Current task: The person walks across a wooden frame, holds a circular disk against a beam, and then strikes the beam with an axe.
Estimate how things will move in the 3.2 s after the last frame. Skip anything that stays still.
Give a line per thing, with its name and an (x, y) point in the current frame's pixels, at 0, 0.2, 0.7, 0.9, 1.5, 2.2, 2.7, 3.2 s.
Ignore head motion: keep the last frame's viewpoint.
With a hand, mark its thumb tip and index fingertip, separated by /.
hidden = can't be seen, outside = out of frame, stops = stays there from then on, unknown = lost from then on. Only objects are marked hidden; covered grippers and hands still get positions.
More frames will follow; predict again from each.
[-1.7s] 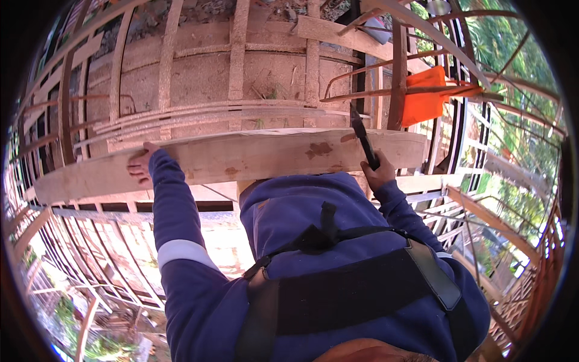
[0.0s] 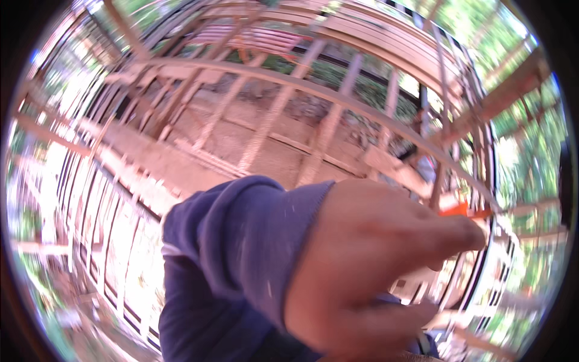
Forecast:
long wide wooden plank: (185, 176) (208, 189) (220, 181) (224, 181) (208, 172) (203, 168) (210, 177) (203, 179)
left hand: (427, 296)/(460, 248) (310, 177)/(324, 158) (282, 258)/(281, 256) (277, 266)/(273, 266) (278, 252)/(275, 254) (240, 247)/(238, 250) (241, 223)/(237, 218) (246, 190)/(243, 181)
right hand: (362, 265)/(370, 263) (374, 251)/(380, 248) (384, 223)/(387, 221) (387, 206)/(389, 204) (369, 168)/(368, 169) (369, 208)/(360, 213) (368, 221)/(358, 224) (363, 248)/(371, 246)

